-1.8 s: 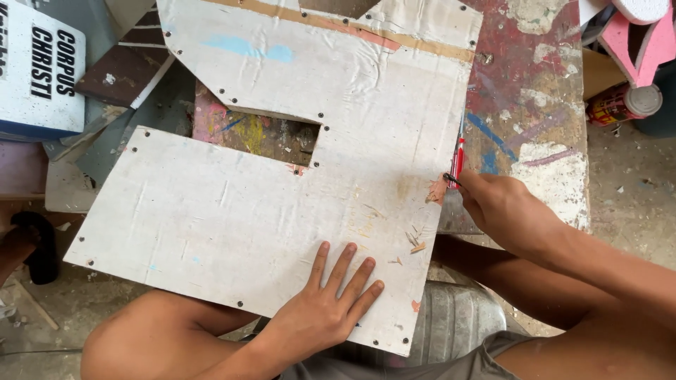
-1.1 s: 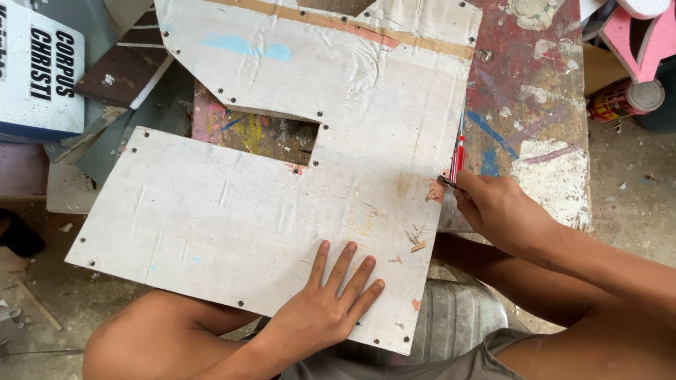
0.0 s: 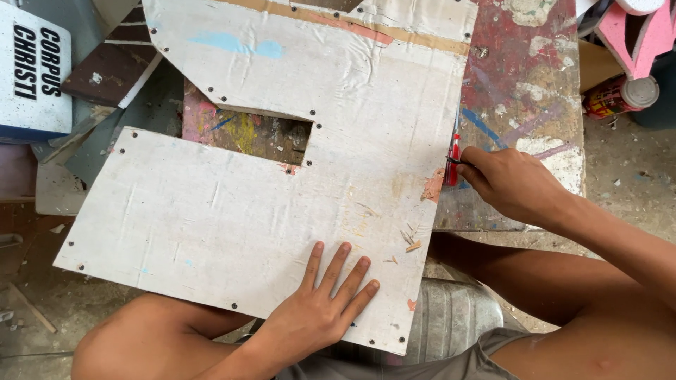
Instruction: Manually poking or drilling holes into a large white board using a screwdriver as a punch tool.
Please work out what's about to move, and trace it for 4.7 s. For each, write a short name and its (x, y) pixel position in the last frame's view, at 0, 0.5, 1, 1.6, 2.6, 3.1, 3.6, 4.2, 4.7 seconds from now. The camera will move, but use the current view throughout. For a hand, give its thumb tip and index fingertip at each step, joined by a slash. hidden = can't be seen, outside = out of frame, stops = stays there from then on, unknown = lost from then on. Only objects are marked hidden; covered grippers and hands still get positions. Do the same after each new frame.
black-shafted screwdriver: (457, 161) (459, 155) (450, 160) (450, 164) (433, 188) (449, 169) (443, 173) (449, 165) (455, 159)
right hand: (466, 169)/(472, 175) (461, 164)/(465, 167) (457, 162)/(463, 166) (453, 172)/(465, 173) (435, 201)/(452, 198) (458, 177)/(474, 177) (452, 183)/(456, 183) (466, 174)/(473, 179) (468, 169)/(476, 176)

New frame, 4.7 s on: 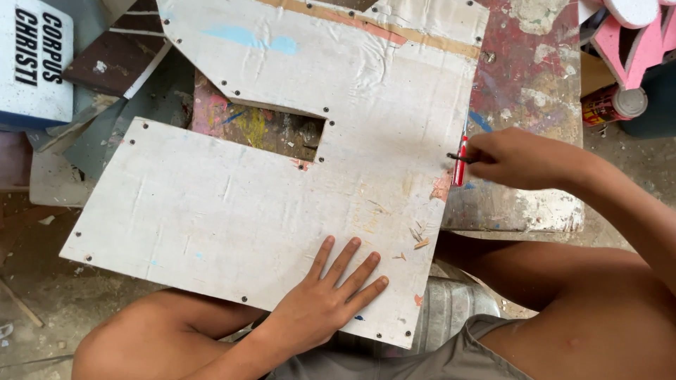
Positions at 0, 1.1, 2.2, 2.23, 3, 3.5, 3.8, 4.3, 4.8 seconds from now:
black-shafted screwdriver: (461, 158) hidden (457, 166) (456, 167) (455, 170) (461, 169) (455, 169) stops
right hand: (474, 168)/(480, 176) (479, 175)/(478, 169) (492, 158)/(477, 158) (489, 159)/(476, 157) (465, 167)/(482, 174) (476, 168)/(481, 164) (474, 162)/(471, 158) (479, 167)/(464, 158) (476, 164)/(465, 156)

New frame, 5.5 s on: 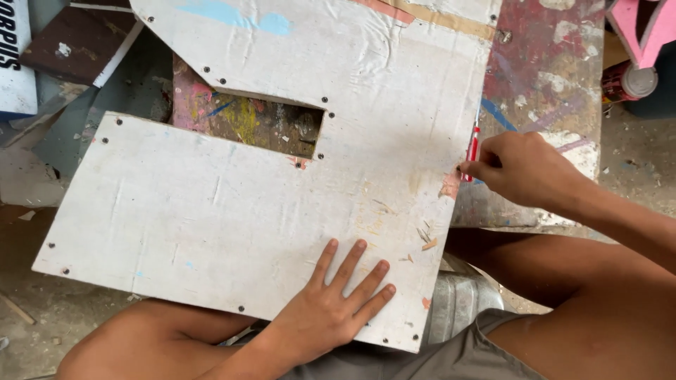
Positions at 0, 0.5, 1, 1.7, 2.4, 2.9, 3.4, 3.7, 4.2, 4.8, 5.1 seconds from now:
black-shafted screwdriver: (463, 168) (487, 177) (484, 178) (504, 169) (495, 173) (488, 176) (499, 176) (492, 175) (482, 181) (494, 179) (496, 179)
left hand: (361, 310)/(391, 285) (407, 232)/(420, 217) (466, 186)/(481, 176) (467, 190)/(476, 181) (462, 188)/(483, 176) (451, 183)/(486, 182) (469, 190)/(476, 184) (462, 187)/(479, 180) (463, 181)/(482, 174) (496, 189)/(488, 188) (483, 185)/(494, 186)
right hand: (465, 168)/(497, 188) (516, 182)/(505, 167) (505, 180)/(509, 177) (543, 182)/(532, 160) (531, 179)/(533, 166) (508, 156)/(542, 188) (533, 192)/(529, 175) (540, 184)/(527, 168) (502, 177)/(533, 195) (498, 164)/(554, 197) (525, 193)/(530, 179)

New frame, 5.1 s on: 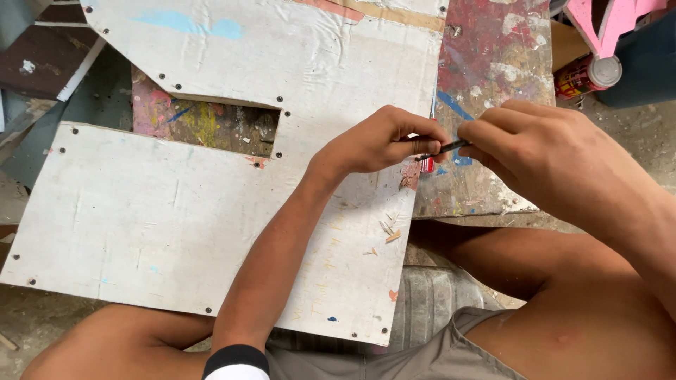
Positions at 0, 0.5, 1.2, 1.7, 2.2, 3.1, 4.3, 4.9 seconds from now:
black-shafted screwdriver: (451, 147) (440, 153) (448, 135) (455, 134) (462, 133) hidden (451, 138) (447, 143)
left hand: (441, 155)/(451, 155) (444, 152)/(454, 152) (445, 149)/(457, 143) (450, 141)/(455, 139) (448, 139)/(460, 137) (455, 154)/(459, 150) (453, 152)/(462, 136) (446, 134)/(459, 142)
right hand: (478, 156)/(480, 141) (454, 146)/(486, 161) (471, 147)/(476, 133) (447, 133)/(491, 160) (451, 149)/(482, 139) (450, 138)/(507, 159) (477, 135)/(486, 127) (467, 145)/(471, 127)

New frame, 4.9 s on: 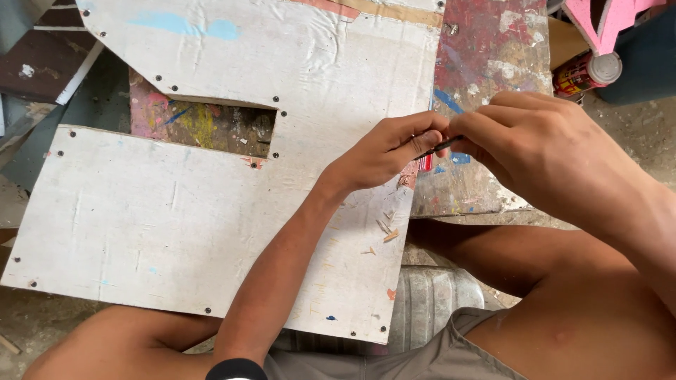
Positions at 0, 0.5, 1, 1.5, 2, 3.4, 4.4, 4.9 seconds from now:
black-shafted screwdriver: (441, 146) (445, 140) (446, 143) (446, 145) (438, 159) (442, 146) hidden hidden
left hand: (440, 137)/(454, 144) (438, 141)/(449, 147) (439, 142)/(448, 152) (440, 142)/(460, 144) (442, 142)/(453, 148) (432, 157)/(450, 140) (447, 155)/(458, 152) (446, 162)/(452, 143)
right hand: (462, 148)/(465, 130) (450, 151)/(465, 136) (456, 149)/(466, 140) (463, 154)/(465, 137) (458, 172)/(457, 149) (453, 134)/(484, 154) (479, 158)/(472, 144) (477, 153)/(472, 142)

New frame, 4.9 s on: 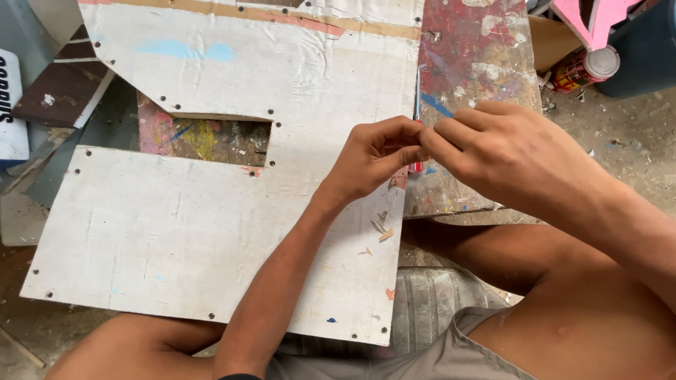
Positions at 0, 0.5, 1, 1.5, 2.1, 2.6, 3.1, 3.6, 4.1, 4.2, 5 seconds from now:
left hand: (427, 159)/(432, 141) (422, 156)/(427, 138) (422, 149)/(433, 143) (428, 159)/(433, 144) (428, 152)/(422, 145) (428, 154)/(422, 147) (430, 156)/(428, 140) (412, 162)/(424, 152) (420, 156)/(428, 158) (427, 153)/(438, 155) (450, 125)/(459, 135)
right hand: (456, 148)/(449, 137) (451, 144)/(443, 136) (415, 136)/(451, 143) (417, 125)/(449, 145) (440, 141)/(456, 131) (442, 137)/(450, 132) (445, 137)/(444, 131) (442, 148)/(443, 143) (427, 142)/(456, 150) (428, 139)/(461, 149) (440, 86)/(497, 115)

